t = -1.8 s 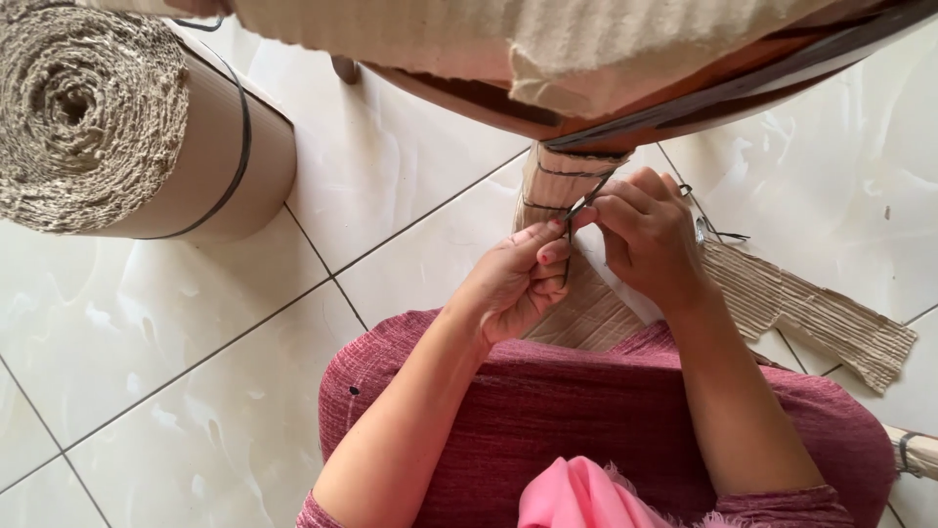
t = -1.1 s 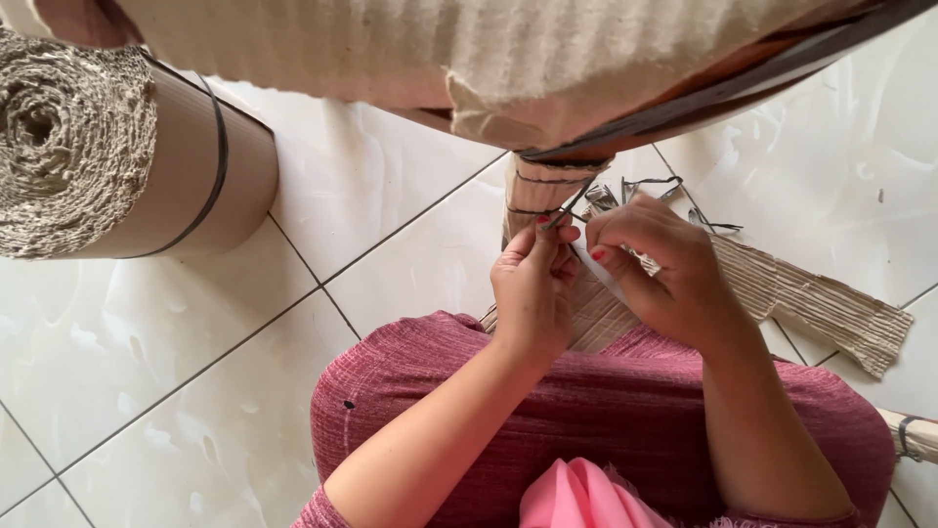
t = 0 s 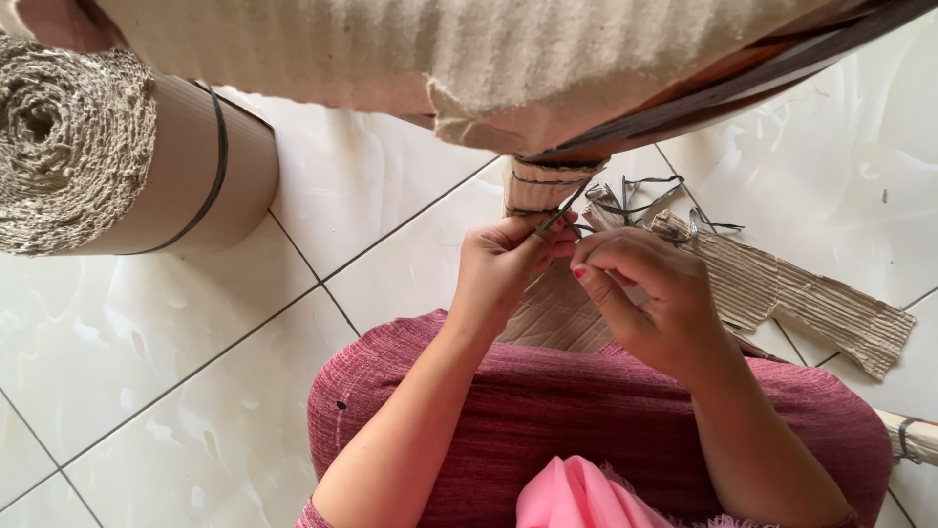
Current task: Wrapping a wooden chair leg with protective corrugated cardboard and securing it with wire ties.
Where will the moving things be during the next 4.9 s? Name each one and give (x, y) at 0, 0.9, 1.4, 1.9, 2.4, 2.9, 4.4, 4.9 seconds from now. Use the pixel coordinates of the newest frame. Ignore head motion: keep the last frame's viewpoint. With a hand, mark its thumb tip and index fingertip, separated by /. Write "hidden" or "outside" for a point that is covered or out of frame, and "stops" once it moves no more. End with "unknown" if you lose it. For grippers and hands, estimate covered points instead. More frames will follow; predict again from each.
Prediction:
left hand: (565, 226)/(574, 224) (568, 226)/(567, 226) (564, 228)/(560, 227) (551, 230)/(543, 237) (555, 230)/(554, 219) (550, 229)/(552, 221) (553, 232)/(552, 228) (555, 232)/(553, 230)
right hand: (584, 264)/(583, 281) (588, 230)/(586, 232) (601, 222)/(590, 236) (559, 232)/(565, 217) (548, 227)/(553, 211) (551, 218)/(555, 212) (556, 223)/(569, 210) (565, 222)/(563, 216)

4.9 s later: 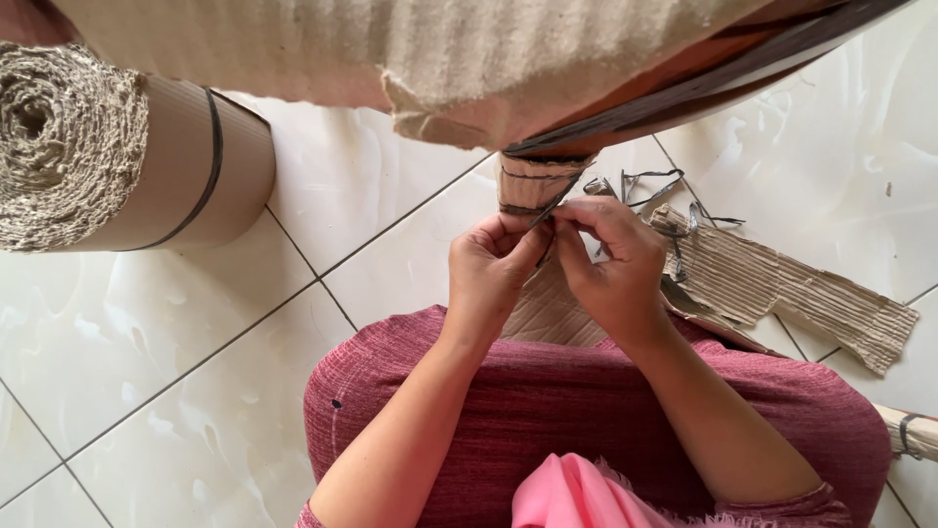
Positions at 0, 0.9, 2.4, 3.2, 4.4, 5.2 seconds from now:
dark grey plastic tie: (542, 216) (547, 211) (552, 216) (549, 208) (548, 195) (548, 195)
dark grey plastic tie: hidden hidden hidden hidden (711, 214) (690, 223)
left hand: (553, 227)/(551, 225) (554, 226)/(553, 224) (552, 234)/(553, 233) (511, 223)/(515, 224) (589, 355)/(585, 353) (595, 360)/(589, 351)
right hand: (563, 217)/(560, 211) (550, 221)/(559, 207) (552, 236)/(562, 228) (591, 188)/(594, 191) (662, 257)/(662, 255) (651, 294)/(655, 277)

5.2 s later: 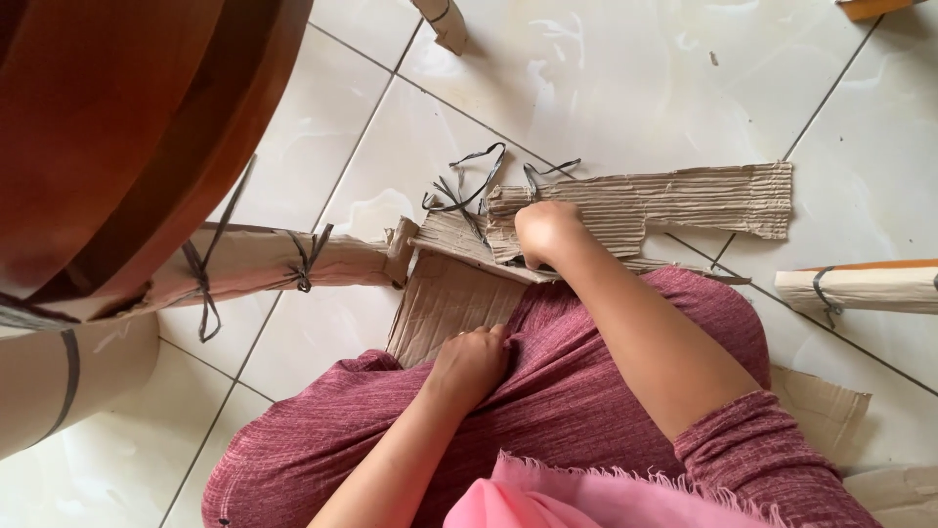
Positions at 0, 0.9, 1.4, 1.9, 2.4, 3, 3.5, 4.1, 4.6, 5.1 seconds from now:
dark grey plastic tie: (533, 182) (485, 211) (448, 218) (351, 217) (310, 261) (352, 291) (356, 309) (363, 316) (339, 308) (328, 293)
left hand: (501, 349)/(497, 340) (491, 335)/(490, 319) (355, 339)/(361, 321) (274, 231)/(256, 199) (301, 265)/(314, 256) (340, 319)/(341, 320) (363, 296)/(371, 290) (363, 301)/(369, 302) (339, 296)/(328, 295) (312, 285)/(324, 305)
right hand: (532, 262)/(532, 243) (499, 210)/(488, 214) (467, 226)/(465, 227) (340, 215)/(351, 225) (352, 230)/(361, 246) (392, 285)/(389, 291) (350, 335)/(363, 332) (343, 305)/(353, 287) (340, 305)/(330, 305) (340, 301)/(331, 305)

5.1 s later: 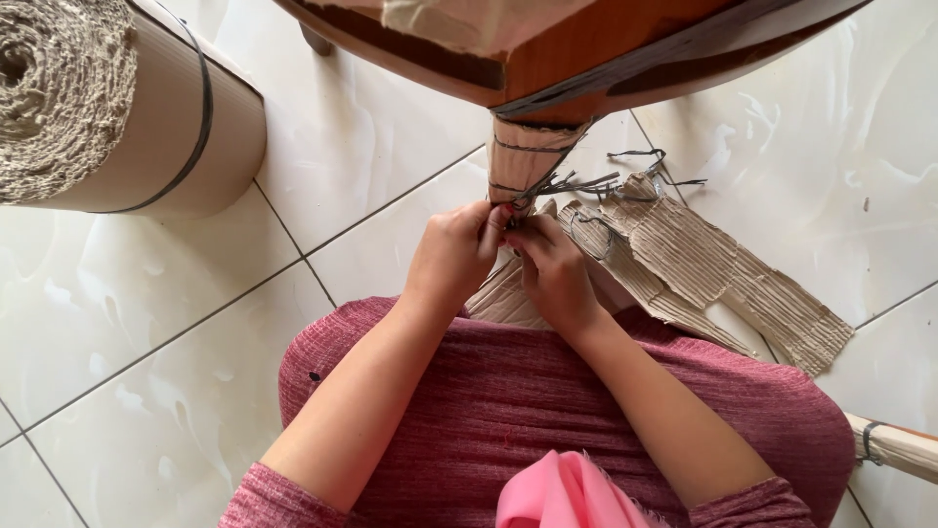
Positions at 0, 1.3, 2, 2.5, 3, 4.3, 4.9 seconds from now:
dark grey plastic tie: (513, 223) (518, 230) (507, 228) (514, 220) (523, 230) (528, 225) (531, 231)
left hand: (505, 208)/(495, 232) (515, 234)/(520, 241) (461, 231)/(456, 234) (474, 215)/(480, 211) (519, 218)/(517, 224) (534, 218)/(531, 215) (533, 220)/(528, 214)
right hand: (513, 236)/(501, 235) (525, 238)/(518, 238) (528, 240)/(522, 227) (556, 209)/(535, 204) (548, 199)/(541, 208) (550, 227)/(549, 226) (541, 246)/(542, 247)

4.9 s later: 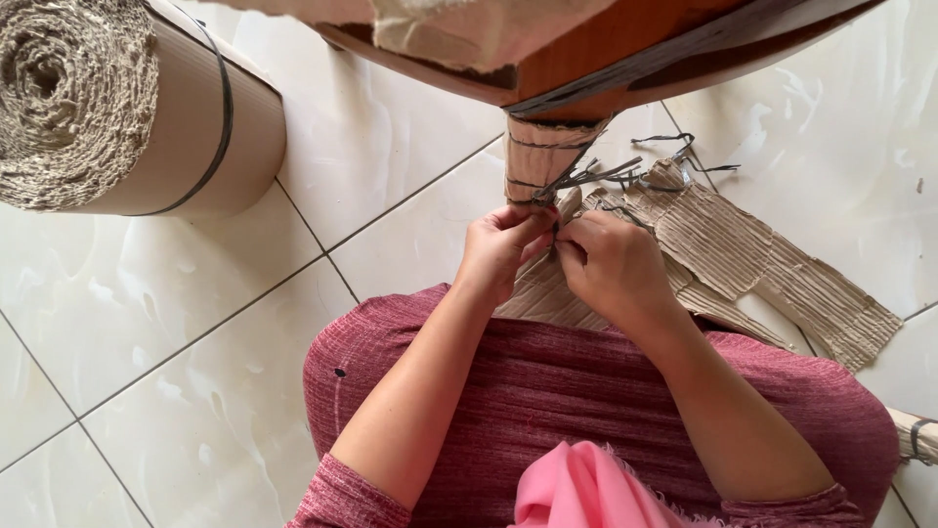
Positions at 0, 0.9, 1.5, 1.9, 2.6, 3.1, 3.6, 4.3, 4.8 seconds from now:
right hand: (564, 243)/(565, 244) (599, 277)/(598, 287) (560, 292)/(556, 278) (558, 228)/(549, 211) (593, 219)/(586, 217) (587, 185)/(582, 187) (559, 204)/(566, 212) (553, 210)/(555, 198) (552, 215)/(558, 199)

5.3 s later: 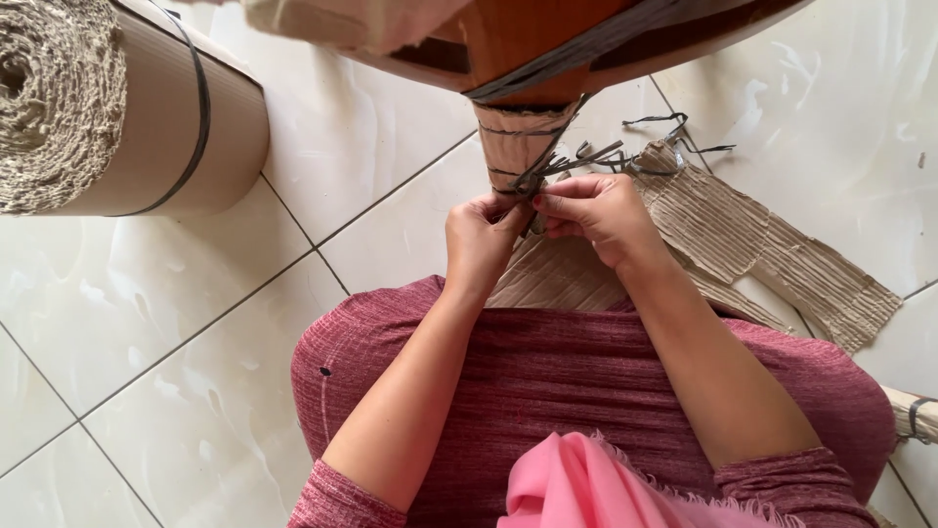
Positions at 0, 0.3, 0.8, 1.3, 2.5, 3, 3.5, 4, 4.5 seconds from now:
dark grey plastic tie: (531, 205) (528, 204) (526, 209) (519, 201) (516, 199) (515, 193) (523, 212) (524, 200) (525, 198)
left hand: (532, 204)/(535, 203) (529, 205)/(531, 208) (534, 207)/(533, 208) (531, 203)/(528, 210) (528, 199)/(522, 205) (526, 197)/(515, 202) (539, 198)/(529, 211) (522, 215)/(518, 215) (526, 217)/(517, 225)
right hand: (534, 202)/(543, 193) (530, 192)/(536, 193) (528, 197)/(529, 195) (537, 195)/(536, 192) (535, 192)/(544, 193) (536, 191)/(539, 195) (537, 203)/(541, 196) (549, 186)/(549, 186) (543, 176)/(547, 185)

